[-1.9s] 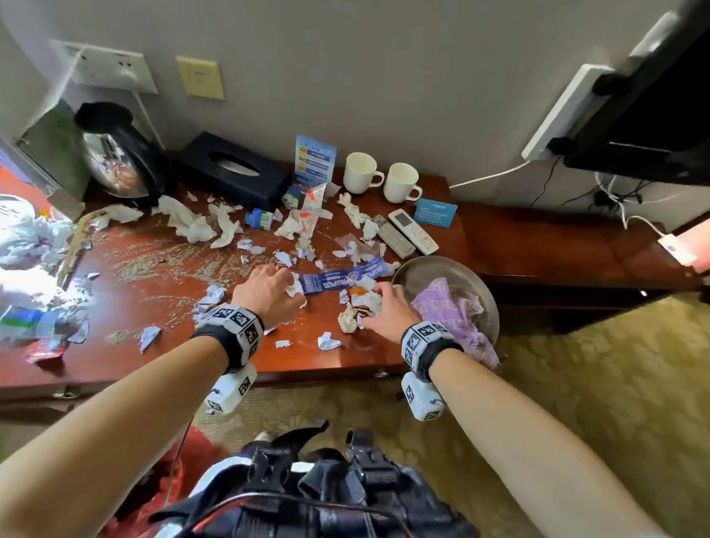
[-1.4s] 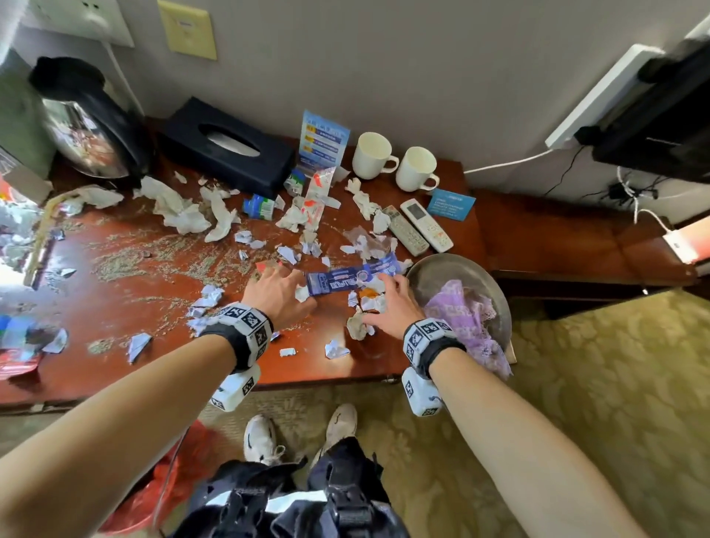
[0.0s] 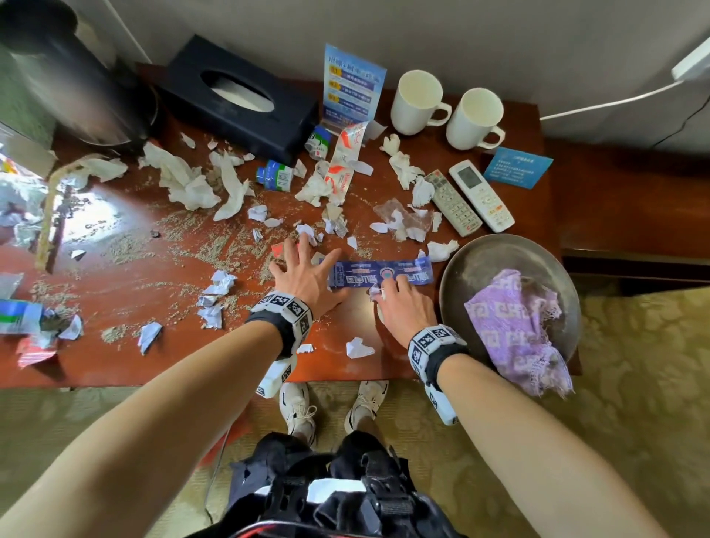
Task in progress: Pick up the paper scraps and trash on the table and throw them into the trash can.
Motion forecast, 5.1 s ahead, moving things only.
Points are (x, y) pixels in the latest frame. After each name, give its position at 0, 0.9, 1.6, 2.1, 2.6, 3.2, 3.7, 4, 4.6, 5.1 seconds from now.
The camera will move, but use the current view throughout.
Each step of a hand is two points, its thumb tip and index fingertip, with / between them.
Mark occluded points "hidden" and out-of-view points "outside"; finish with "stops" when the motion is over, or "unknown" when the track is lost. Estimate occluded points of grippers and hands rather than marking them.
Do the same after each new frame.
purple-blue wrapper: (380, 273) (375, 268) (355, 251) (343, 216) (363, 206) (360, 203) (370, 194) (373, 200) (364, 211) (346, 218)
bunch of white paper scraps: (378, 295) (379, 285) (402, 254) (398, 211) (404, 203) (402, 193) (399, 183) (396, 184) (398, 183) (375, 190)
left hand: (351, 288)/(337, 246) (334, 273)/(342, 256) (311, 237)/(330, 217) (310, 194)/(334, 165) (336, 192)/(347, 168) (358, 214)/(350, 178) (346, 200)/(350, 179) (354, 198)/(350, 184) (349, 203)/(342, 185) (332, 206)/(319, 185)
right hand: (377, 293)/(388, 272) (380, 285)/(384, 272) (396, 256)/(402, 242) (395, 212)/(404, 205) (398, 205)/(402, 192) (381, 210)/(395, 182) (382, 214)/(390, 196) (378, 226)/(389, 199) (394, 197)/(393, 189) (377, 200)/(376, 188)

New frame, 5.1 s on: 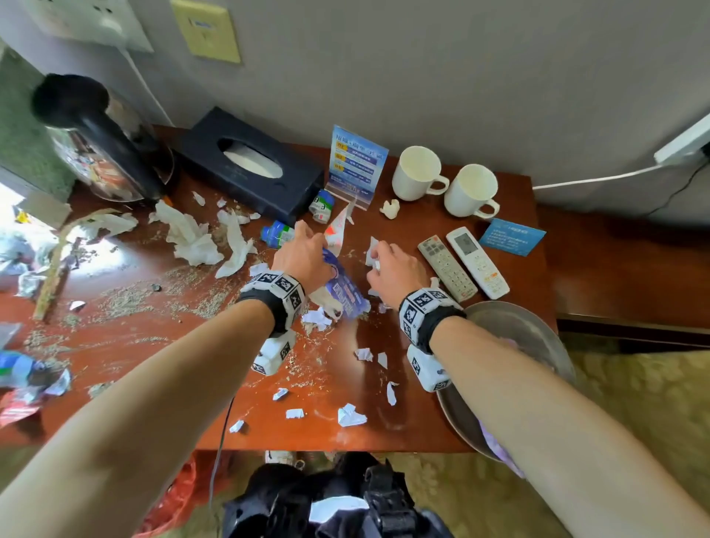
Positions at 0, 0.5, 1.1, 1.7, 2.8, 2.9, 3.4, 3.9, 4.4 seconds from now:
purple-blue wrapper: (344, 286) (335, 299) (302, 328) (219, 375) outside outside (92, 535) (141, 482) (144, 476)
bunch of white paper scraps: (374, 257) (359, 271) (344, 299) (290, 334) (9, 532) (25, 531) (141, 479) (173, 457) (173, 468)
white and orange wrapper: (336, 231) (318, 250) (277, 337) (216, 398) outside outside outside (125, 500) hidden
left hand: (331, 270)/(320, 249) (315, 287)/(303, 276) (272, 296)/(254, 319) (182, 368)/(162, 402) outside outside outside (102, 492)/(105, 500) (121, 485)/(117, 492)
right hand: (375, 267)/(374, 255) (344, 282)/(347, 270) (338, 295)/(341, 291) (271, 336)/(275, 327) outside outside (82, 509)/(99, 488) (132, 472)/(140, 463) (133, 473)/(141, 460)

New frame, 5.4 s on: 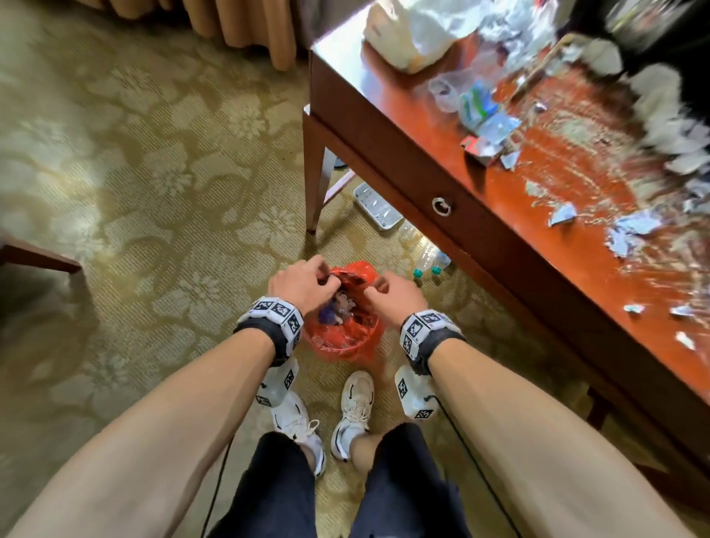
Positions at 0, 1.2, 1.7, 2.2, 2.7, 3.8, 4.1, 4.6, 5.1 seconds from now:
clear plastic wrapper with blue-green label: (480, 108) (480, 108) (480, 108) (488, 115) (486, 120) (491, 105) (522, 75) (533, 27) (519, 59)
large crumpled white tissues: (663, 113) (663, 113) (663, 113) (663, 113) (663, 96) (599, 112) (602, 80) (572, 20) (538, 42)
crumpled white paper wad: (519, 24) (519, 24) (519, 24) (519, 24) (519, 24) (519, 24) (519, 24) (533, 8) (511, 30)
small crumpled white tissue: (599, 55) (599, 55) (599, 55) (599, 55) (599, 55) (599, 55) (599, 55) (613, 26) (576, 41)
left hand: (336, 276)/(325, 273) (602, 135)/(552, 77) (579, 114)/(541, 60) (496, 160)/(513, 91) (505, 161)/(508, 106) (506, 117)/(501, 109) (533, 67)/(528, 59) (540, 29)/outside (538, 78)/(529, 23)
right hand: (364, 290)/(370, 290) outside (663, 136)/(671, 107) (580, 112)/(585, 92) (646, 122)/(676, 85) (638, 110)/(628, 109) (644, 78)/(629, 71) (605, 17)/outside (542, 51)/(551, 4)

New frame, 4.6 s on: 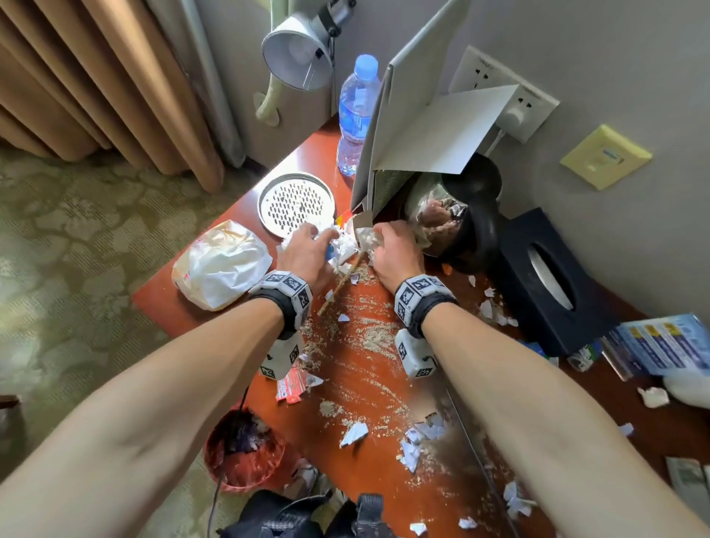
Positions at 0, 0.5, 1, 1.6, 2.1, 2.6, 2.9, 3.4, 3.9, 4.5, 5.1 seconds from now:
clear plastic wrapper with blue-green label: (331, 251) (333, 266) (345, 273) (342, 282) (349, 279) (368, 276) (386, 283) (400, 318) (364, 416) (174, 487) (154, 493)
large crumpled white tissues: (369, 236) (353, 245) (355, 256) (355, 274) (366, 287) (384, 296) (405, 319) (422, 353) (401, 443) (205, 506) (177, 523)
crumpled white paper wad: (330, 235) (326, 240) (333, 253) (333, 259) hidden hidden hidden hidden hidden hidden hidden
small crumpled white tissue: (413, 232) (392, 235) (406, 264) (402, 266) hidden hidden hidden hidden hidden hidden hidden
left hand: (327, 263)/(334, 233) (343, 289)/(335, 239) (348, 288)/(336, 244) (331, 291)/(332, 267) (336, 285)/(336, 270) (356, 279)/(351, 269) (372, 285)/(369, 277) (390, 326)/(383, 317) (356, 431)/(348, 420) (159, 517)/(138, 508) (139, 514)/(122, 509)
right hand: (383, 247)/(377, 227) (347, 264)/(353, 221) (358, 277)/(358, 253) (352, 290)/(349, 263) (363, 283)/(352, 263) (377, 283)/(377, 275) (394, 289)/(398, 287) (412, 336)/(421, 340) (389, 436)/(401, 466) (190, 518)/(196, 509) (160, 519)/(171, 521)

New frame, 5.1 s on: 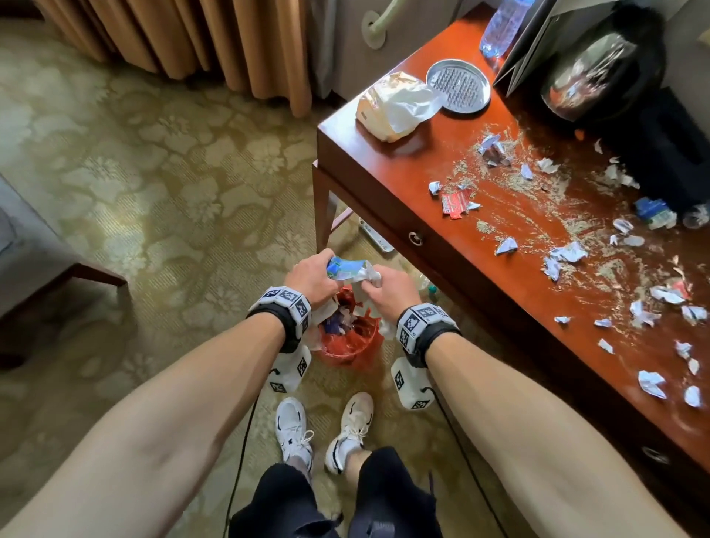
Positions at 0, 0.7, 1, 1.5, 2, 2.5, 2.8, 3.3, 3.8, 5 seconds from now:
clear plastic wrapper with blue-green label: (348, 270) (344, 303) (342, 307) (340, 312) stops
large crumpled white tissues: (369, 291) (357, 326) (352, 326) (348, 333) stops
crumpled bluish-white paper scraps: (491, 150) (491, 150) (491, 150) (491, 150) (491, 150) (491, 150) (491, 150) (491, 150) (491, 150) (504, 161)
left hand: (342, 278)/(331, 271) (337, 312)/(334, 300) (335, 315)/(332, 305) (342, 324)/(337, 301) (347, 317)/(340, 292) (387, 290)/(383, 268) (462, 275)/(461, 248) (536, 241)/(525, 212) (522, 190)/(511, 159) (499, 167)/(506, 153)
right hand: (362, 280)/(365, 288) (355, 313)/(355, 313) (350, 314)/(348, 319) (348, 313)/(357, 304) (363, 315)/(372, 305) (442, 309)/(451, 300) (533, 317)/(540, 306) (626, 275)/(631, 262) (573, 220)/(580, 201) (531, 172)/(541, 162)

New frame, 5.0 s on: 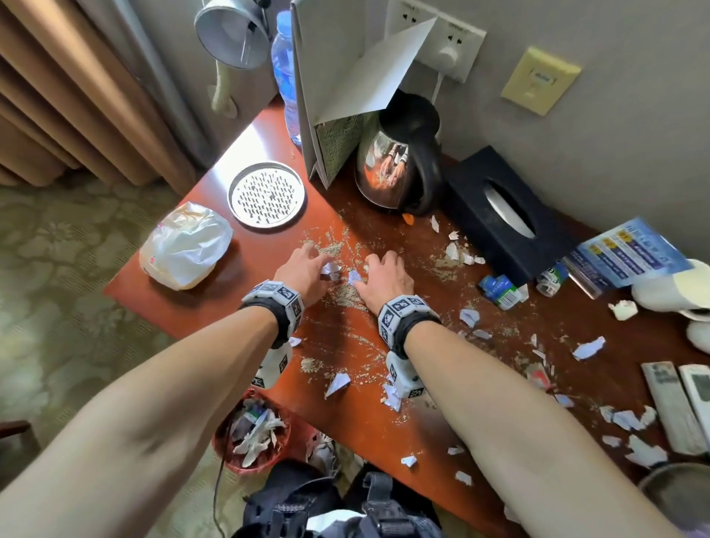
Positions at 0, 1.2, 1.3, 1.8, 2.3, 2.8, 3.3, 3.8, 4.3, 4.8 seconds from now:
small crumpled blue-green label: (501, 292) (501, 292) (501, 292) (501, 292) (501, 292) (501, 292) (501, 292) (501, 292) (501, 292) (450, 339)
small crumpled green-white label: (551, 281) (551, 281) (551, 281) (551, 281) (551, 281) (551, 281) (551, 281) (541, 276) (482, 319) (474, 317)
crumpled bluish-white paper scraps: (330, 270) (394, 278) (393, 279) (386, 283) (454, 267) (441, 279) (459, 302) (446, 292) (446, 305) (446, 305)
left hand: (321, 282)/(331, 259) (401, 276)/(401, 252) (403, 273)/(402, 247) (401, 271)/(404, 244) (445, 273)/(473, 244) (433, 275)/(444, 271) (464, 294)/(469, 275) (456, 294)/(459, 271) (438, 319)/(444, 298) (412, 318)/(423, 281)
right hand: (358, 279)/(371, 260) (439, 250)/(445, 229) (434, 244)/(440, 219) (435, 257)/(430, 249) (483, 297)/(487, 274) (470, 290)/(470, 271) (522, 317)/(519, 312) (534, 285)/(557, 268) (475, 320)/(485, 307) (438, 336)/(462, 308)

